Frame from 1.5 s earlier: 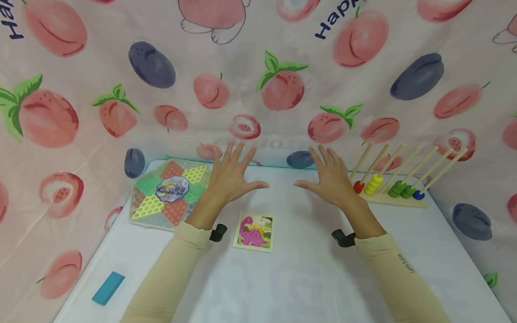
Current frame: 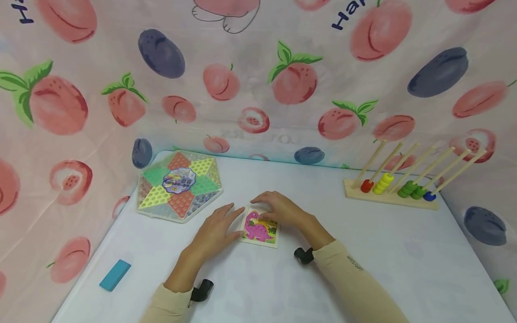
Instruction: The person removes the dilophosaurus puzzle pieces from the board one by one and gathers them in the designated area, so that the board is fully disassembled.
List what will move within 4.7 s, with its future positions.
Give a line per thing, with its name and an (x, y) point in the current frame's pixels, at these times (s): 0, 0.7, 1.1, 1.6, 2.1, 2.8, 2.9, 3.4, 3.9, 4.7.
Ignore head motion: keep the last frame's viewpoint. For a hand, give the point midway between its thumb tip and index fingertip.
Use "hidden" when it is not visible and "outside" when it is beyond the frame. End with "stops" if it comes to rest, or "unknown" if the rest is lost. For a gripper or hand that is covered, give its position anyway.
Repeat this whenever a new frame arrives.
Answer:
puzzle piece with pink dinosaur head: (253, 216) (253, 216) (253, 216) (253, 216) (253, 216) (253, 214) (253, 214) (253, 212) (273, 198) (300, 201)
left hand: (245, 222) (248, 232) stops
right hand: (256, 211) (255, 214) (255, 214) (255, 213) (255, 213) (255, 211) (254, 212) (254, 209) (273, 193) (299, 200)

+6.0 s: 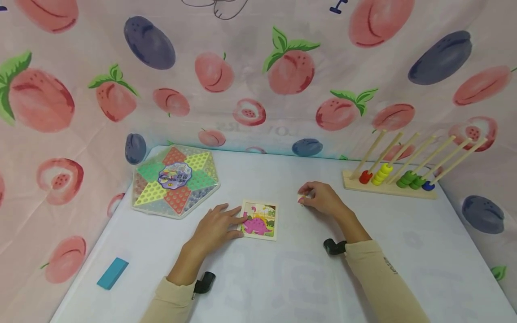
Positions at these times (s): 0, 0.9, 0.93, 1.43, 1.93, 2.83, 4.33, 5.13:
cream puzzle piece with pink tab: (260, 209) (260, 209) (260, 209) (260, 209) (260, 209) (258, 210) (263, 205) (283, 182)
right hand: (301, 198) (276, 193) (274, 194) (257, 205) (254, 211) (256, 211) (260, 208) (282, 184)

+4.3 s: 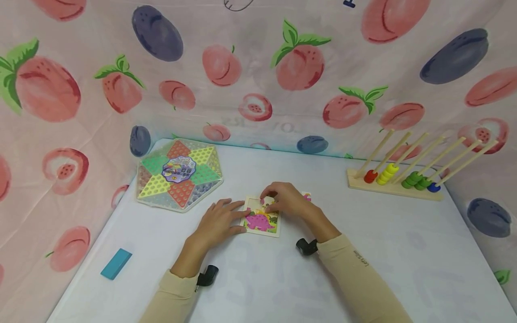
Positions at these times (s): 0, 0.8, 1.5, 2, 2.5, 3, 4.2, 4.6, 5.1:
cream puzzle piece with pink tab: (267, 202) (289, 179) (325, 187) (323, 197) stops
right hand: (264, 204) (287, 181) (325, 189) (324, 197) (323, 197) (323, 197) (315, 186) (294, 193) (274, 212)

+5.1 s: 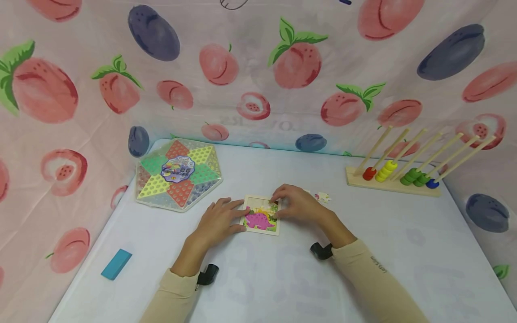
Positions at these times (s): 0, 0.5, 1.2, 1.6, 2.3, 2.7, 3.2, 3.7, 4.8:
puzzle piece with dark green foliage: (274, 205) (274, 205) (275, 205) (274, 204) (275, 202) (304, 183) (338, 185) (343, 197) (344, 198)
right hand: (273, 210) (272, 212) (273, 210) (272, 210) (275, 205) (303, 185) (336, 186) (344, 195) (344, 199)

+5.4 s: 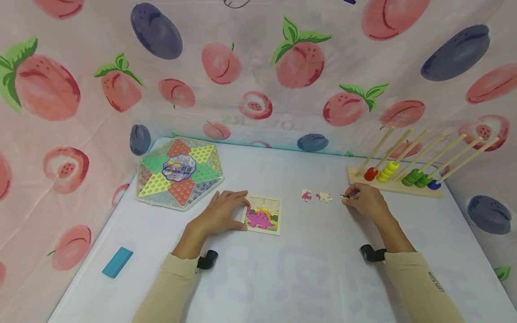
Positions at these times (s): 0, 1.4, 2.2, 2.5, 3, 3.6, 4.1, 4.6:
puzzle piece with magenta dinosaur neck: (252, 213) (252, 213) (252, 213) (252, 213) (252, 213) (251, 210) (252, 209) (267, 194)
right hand: (345, 199) (259, 213) (255, 216) (255, 216) (255, 216) (255, 216) (256, 216) (269, 200)

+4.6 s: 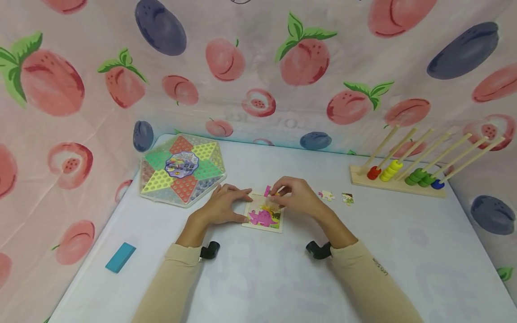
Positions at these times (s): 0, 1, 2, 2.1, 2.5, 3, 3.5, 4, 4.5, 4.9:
puzzle piece with magenta dinosaur neck: (270, 192) (314, 207) (307, 215) (306, 215) (306, 214) (306, 214) (308, 215) hidden hidden hidden
right hand: (271, 198) (318, 208) (309, 214) (309, 214) (311, 214) (312, 213) (302, 200) (280, 203) (266, 211) (264, 212)

